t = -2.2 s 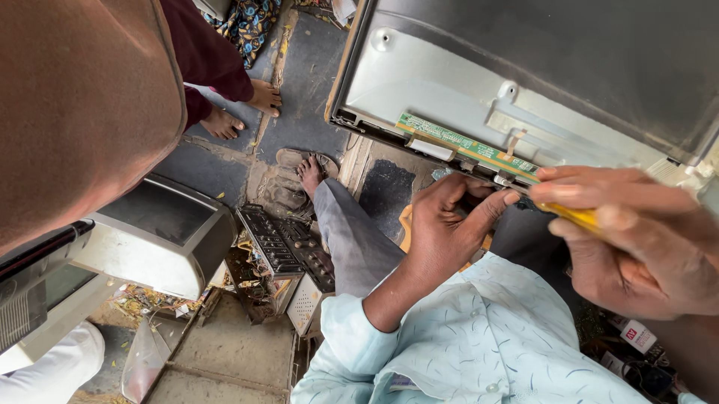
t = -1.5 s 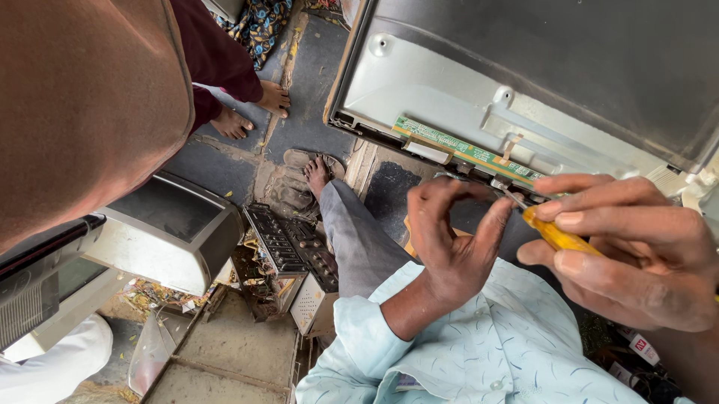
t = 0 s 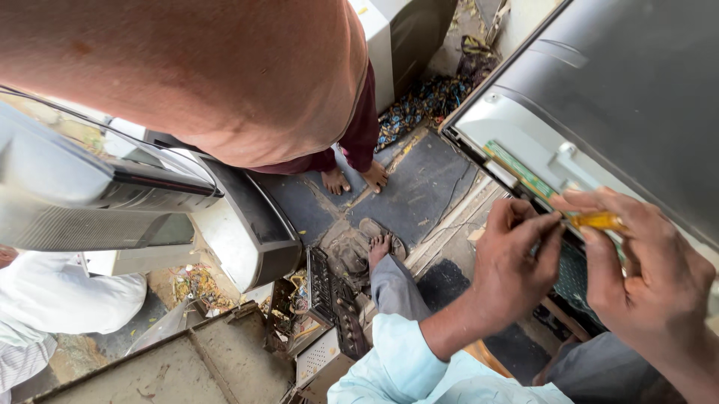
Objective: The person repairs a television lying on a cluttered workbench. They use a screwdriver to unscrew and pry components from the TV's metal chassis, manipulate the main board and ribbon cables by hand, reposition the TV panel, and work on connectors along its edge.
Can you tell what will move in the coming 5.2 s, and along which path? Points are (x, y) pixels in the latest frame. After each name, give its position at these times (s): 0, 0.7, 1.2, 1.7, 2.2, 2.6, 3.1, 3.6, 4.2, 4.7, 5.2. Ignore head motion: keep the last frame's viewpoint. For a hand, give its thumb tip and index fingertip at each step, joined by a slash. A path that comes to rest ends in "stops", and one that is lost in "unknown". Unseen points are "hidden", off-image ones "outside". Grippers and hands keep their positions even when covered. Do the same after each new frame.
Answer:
yellow-handled screwdriver: (595, 221) outside outside outside outside outside outside hidden hidden hidden hidden
small green-handled screwdriver: hidden hidden hidden hidden hidden hidden hidden outside (503, 340) (444, 313) (390, 276)
left hand: (559, 231)/(555, 215) (518, 182)/(524, 182) outside unknown
right hand: (598, 227)/(617, 183) outside outside outside outside outside outside outside (503, 347)/(490, 334) (449, 323)/(430, 315) (393, 290)/(375, 289)

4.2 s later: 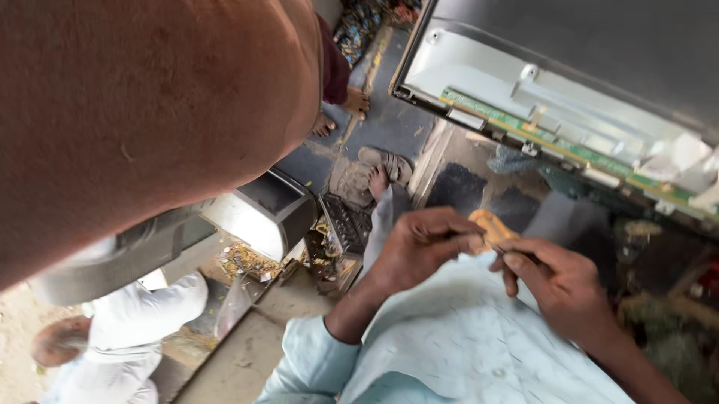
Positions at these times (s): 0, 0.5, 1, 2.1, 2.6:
small green-handled screwdriver: (511, 254) (450, 258) (393, 240) hidden (350, 152)
left hand: (478, 243)/(483, 236) (435, 228)/(447, 240) (384, 212)/(390, 231) outside outside
right hand: (512, 261)/(498, 251) (458, 261)/(440, 258) (401, 249)/(386, 251) (421, 194)/(413, 194) (354, 154)/(361, 146)

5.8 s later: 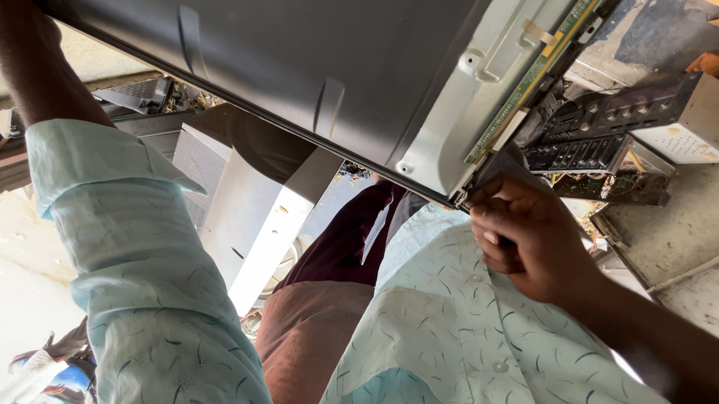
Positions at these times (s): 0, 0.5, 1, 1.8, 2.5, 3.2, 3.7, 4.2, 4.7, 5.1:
small green-handled screwdriver: (477, 213) (492, 220) (507, 227) (518, 226) (516, 213) (526, 222) (520, 220) (517, 220) (525, 217) (524, 218)
right hand: (483, 212)/(477, 209) (482, 214)/(469, 201) (512, 202)/(507, 188) (554, 183)/(519, 183) (527, 223)/(509, 228) (526, 233)/(528, 220) (530, 239)/(528, 227) (531, 227)/(525, 232) (526, 232)/(533, 215) (528, 233)/(533, 219)

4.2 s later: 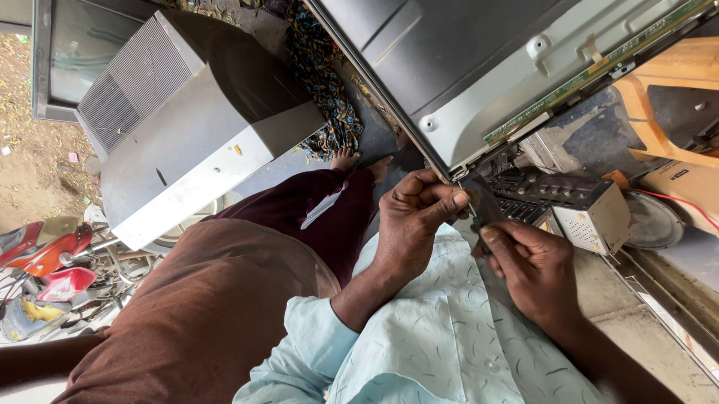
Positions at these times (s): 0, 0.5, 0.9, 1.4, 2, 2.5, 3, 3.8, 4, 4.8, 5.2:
small green-handled screwdriver: (479, 223) (487, 222) (484, 224) (483, 219) (483, 222) (477, 223) (482, 221) (479, 219) (481, 218) (476, 215) (475, 201)
left hand: (457, 197)/(453, 176) (457, 193)/(449, 178) (456, 194)/(451, 180) (456, 192)/(450, 178) (452, 189)/(445, 174) (450, 190)/(444, 174) (454, 192)/(447, 176) (455, 195)/(444, 174) (449, 192)/(431, 165) (457, 192)/(445, 194) (448, 210)/(428, 211)
right hand: (485, 234)/(477, 238) (482, 235)/(491, 224) (481, 239)/(488, 229) (482, 241)/(477, 236) (480, 241)/(485, 229) (477, 242)/(480, 234) (480, 236)/(483, 224) (490, 235)/(482, 219) (482, 235)/(479, 218) (483, 206)/(479, 222) (474, 217)/(477, 216)

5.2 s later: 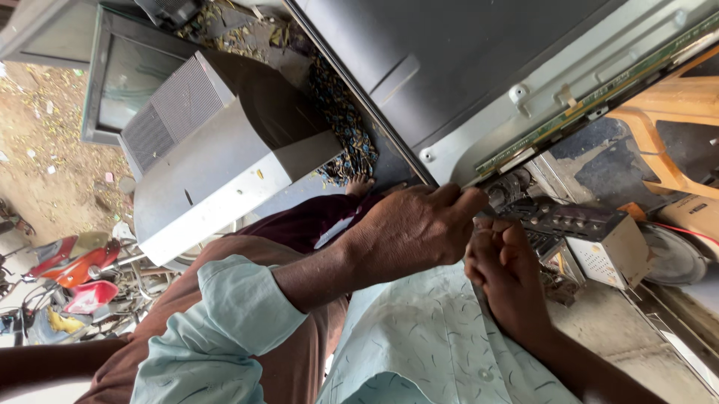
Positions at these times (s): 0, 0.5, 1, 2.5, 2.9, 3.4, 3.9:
small green-handled screwdriver: (476, 227) hidden hidden (559, 241) (569, 279) (615, 235) hidden
left hand: (449, 234)/(429, 234) (449, 232)/(444, 227) (445, 235)/(434, 229) (507, 261)/(530, 250) (573, 288)/(580, 259) (545, 255)/(546, 216) (377, 113)/(365, 102)
right hand: (475, 242)/(478, 241) (471, 244)/(475, 240) (472, 237)/(471, 239) (558, 253)/(556, 251) (558, 297)/(560, 273) (612, 241)/(618, 227) unknown

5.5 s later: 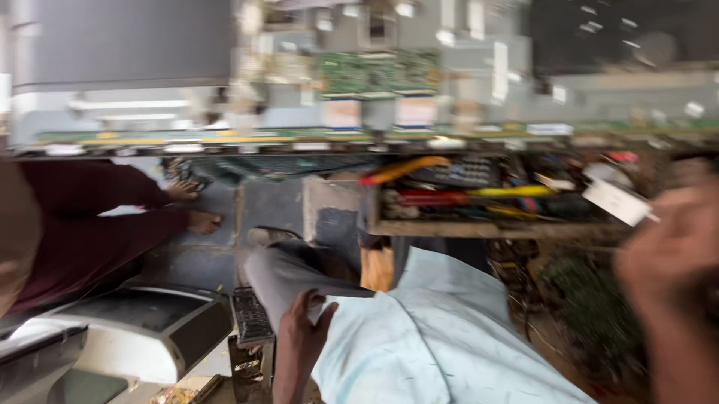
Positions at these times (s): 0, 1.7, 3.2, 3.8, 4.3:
right hand: (639, 205)/(648, 187) (530, 221)/(526, 202) (654, 122)/(670, 96) (636, 26)/(593, 14) (635, 45)/(611, 39)

